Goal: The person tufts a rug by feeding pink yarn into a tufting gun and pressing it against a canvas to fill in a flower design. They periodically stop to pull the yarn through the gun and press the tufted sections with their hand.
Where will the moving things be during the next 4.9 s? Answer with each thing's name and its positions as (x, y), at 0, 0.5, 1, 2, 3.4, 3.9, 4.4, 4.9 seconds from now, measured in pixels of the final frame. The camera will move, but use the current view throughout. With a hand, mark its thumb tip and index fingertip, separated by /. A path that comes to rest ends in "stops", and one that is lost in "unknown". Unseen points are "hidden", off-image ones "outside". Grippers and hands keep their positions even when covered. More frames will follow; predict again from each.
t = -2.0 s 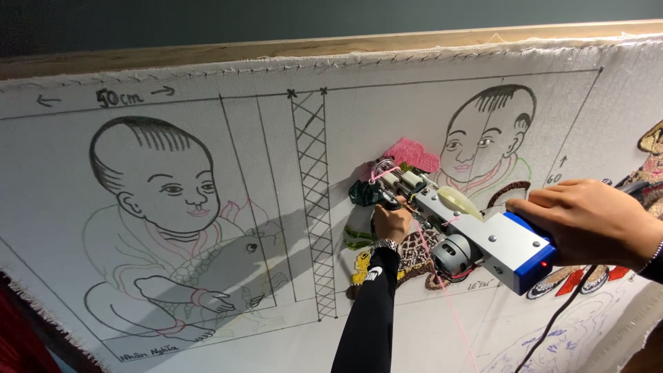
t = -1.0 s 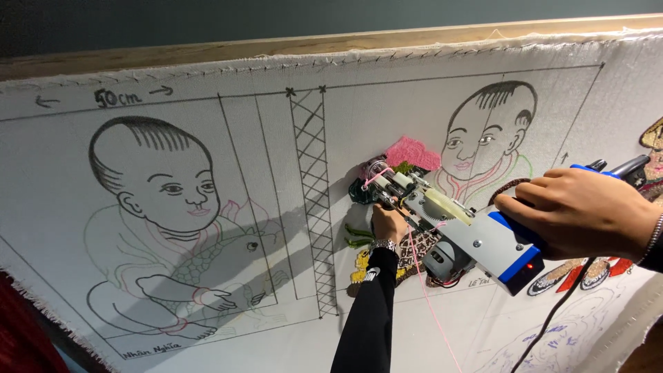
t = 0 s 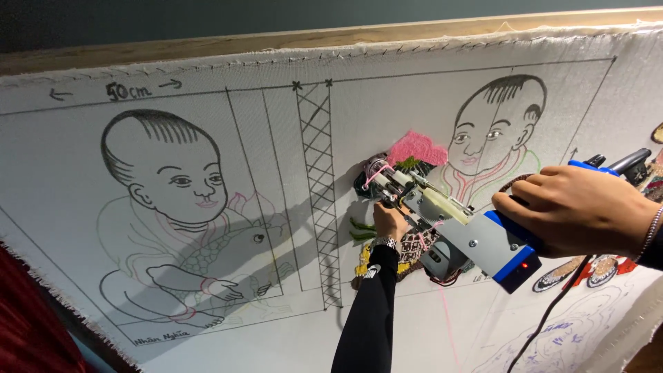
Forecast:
silver and blue tufting gun: (463, 230) (461, 232) (503, 276) (524, 267) (501, 284) (499, 283) (487, 289) (482, 288)
left hand: (400, 198)/(389, 203) (399, 217)/(390, 208) (427, 233)/(417, 246) (426, 233)/(420, 234) (418, 255)/(418, 258) (425, 262)/(416, 265) (413, 266)/(409, 264) (409, 265)/(403, 261)
right hand: (534, 240)/(493, 195) (524, 242)/(482, 196) (544, 324)/(532, 278) (541, 322)/(510, 304) (523, 341)/(490, 323) (519, 337)/(487, 322) (508, 344)/(478, 326) (503, 341)/(475, 325)

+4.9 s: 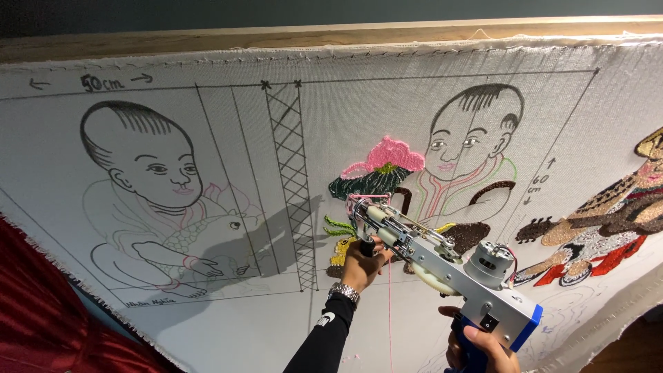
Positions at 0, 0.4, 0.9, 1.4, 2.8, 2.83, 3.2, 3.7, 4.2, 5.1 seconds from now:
silver and blue tufting gun: (458, 278) (455, 265) (450, 257) (446, 253) (416, 243) (416, 243) (418, 243) (424, 244) (470, 251) (463, 258)
left hand: (391, 250)/(386, 246) (387, 238)/(381, 233) (385, 236)/(379, 233) (384, 232)/(378, 232) (360, 215)/(348, 222) (360, 215)/(348, 222) (359, 214)/(349, 219) (363, 216)/(355, 221) (403, 227)/(403, 227) (394, 237)/(396, 243)
right hand: (468, 330)/(447, 312) (460, 315)/(435, 300) (458, 304)/(432, 294) (451, 297)/(428, 288) (395, 286)/(400, 287) (395, 285)/(398, 286) (400, 284)/(398, 287) (410, 289)/(400, 286) (472, 317)/(451, 300) (463, 317)/(442, 304)

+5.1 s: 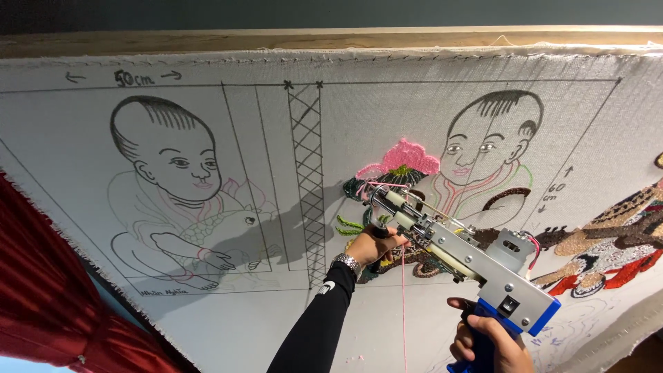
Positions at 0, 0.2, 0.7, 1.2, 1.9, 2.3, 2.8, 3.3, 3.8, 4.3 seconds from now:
silver and blue tufting gun: (474, 261) (469, 260) (468, 261) (476, 259) (499, 265) (497, 263) (492, 258) (463, 239) (457, 244) (455, 241)
left hand: (405, 238)/(406, 244) (402, 235)/(403, 243) (401, 240)/(399, 246) (405, 235)/(403, 242) (425, 239)/(418, 245) (425, 238)/(422, 243) (421, 234)/(420, 239) (408, 223)/(395, 231) (394, 214)/(377, 225) (390, 207)/(381, 212)
right hand: (473, 320)/(452, 305) (468, 316)/(447, 303) (467, 318)/(445, 303) (472, 315)/(450, 300) (495, 324)/(472, 306) (492, 321)/(470, 304) (486, 313)/(465, 298) (464, 290)/(461, 278) (462, 293)/(466, 276) (466, 293)/(472, 283)

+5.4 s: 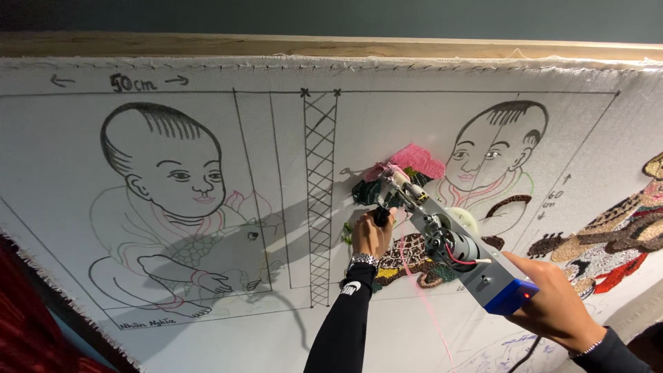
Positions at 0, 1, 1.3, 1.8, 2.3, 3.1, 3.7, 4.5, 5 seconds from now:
silver and blue tufting gun: (456, 243) (457, 250) (455, 255) (453, 261) (447, 263) (495, 287) (515, 280) (528, 288) (519, 281)
left hand: (390, 213)/(380, 223) (392, 210)/(386, 221) (390, 216)/(380, 213) (393, 212)/(388, 220) (394, 210)/(390, 220) (423, 241)/(425, 253) (435, 254)/(443, 255) (384, 183)/(380, 190) (392, 202)/(386, 207)
right hand: (496, 300)/(491, 259) (517, 292)/(498, 244) (527, 282)/(501, 243) (526, 278)/(500, 243) (516, 280)/(496, 244) (550, 330)/(530, 276) (539, 350)/(535, 314) (535, 356)/(528, 316) (532, 355)/(522, 312)

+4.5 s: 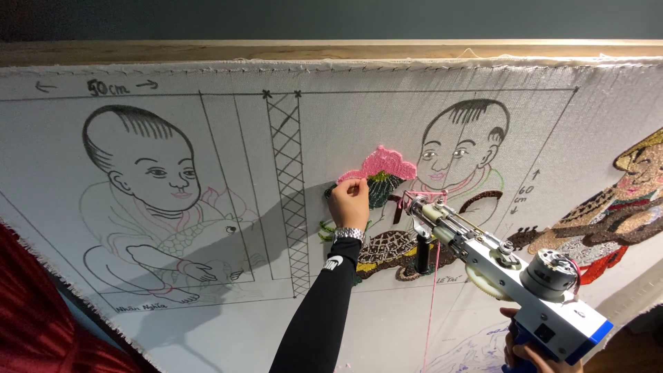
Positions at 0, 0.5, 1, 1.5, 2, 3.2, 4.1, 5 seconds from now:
silver and blue tufting gun: (506, 280) (497, 273) (491, 271) (495, 271) (491, 270) (480, 252) (471, 239) (462, 234)
left hand: (364, 179)/(361, 185) (371, 196)/(367, 202) (351, 179)/(346, 183) (350, 182)/(347, 186) (363, 213)/(362, 217) (408, 235)/(407, 238) (408, 229)/(405, 231) (401, 222)/(399, 226)
right hand: (510, 346)/(506, 307) (507, 345)/(500, 303) (505, 345)/(498, 305) (504, 344)/(500, 305) (499, 337)/(494, 300) (485, 314)/(471, 288) (474, 297)/(462, 275) (461, 288)/(458, 268)

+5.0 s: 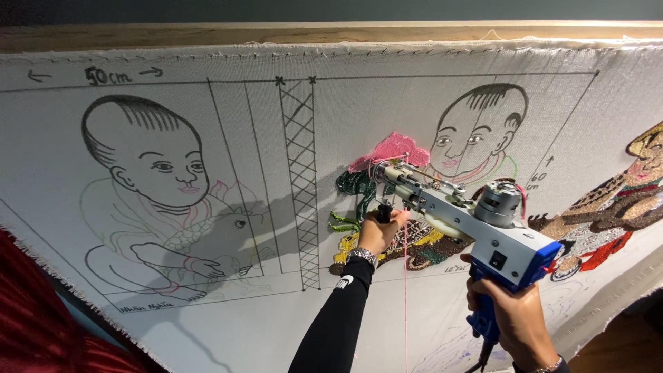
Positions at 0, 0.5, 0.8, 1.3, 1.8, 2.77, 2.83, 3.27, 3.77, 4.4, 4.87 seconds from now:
silver and blue tufting gun: (471, 226) (444, 220) (450, 224) (459, 224) (455, 225) (448, 235) (448, 236) (451, 247) (511, 243) (500, 219) (496, 218)
left hand: (407, 215)/(404, 219) (389, 204)/(373, 217) (396, 202)/(386, 212) (403, 201)/(393, 209) (403, 204)/(391, 209) (395, 206)/(390, 203) (388, 206)/(389, 202) (391, 210)/(383, 209) (418, 229)/(425, 236) (420, 219)/(423, 223) (418, 217)/(419, 222)
right hand: (475, 282)/(470, 261) (460, 263)/(465, 246) (493, 273)/(487, 229) (498, 275)/(494, 231) (504, 275)/(504, 223) (513, 278)/(488, 224) (513, 275)/(488, 223) (515, 276)/(484, 223) (596, 299)/(595, 267) (519, 285)/(503, 250) (515, 282)/(500, 248)

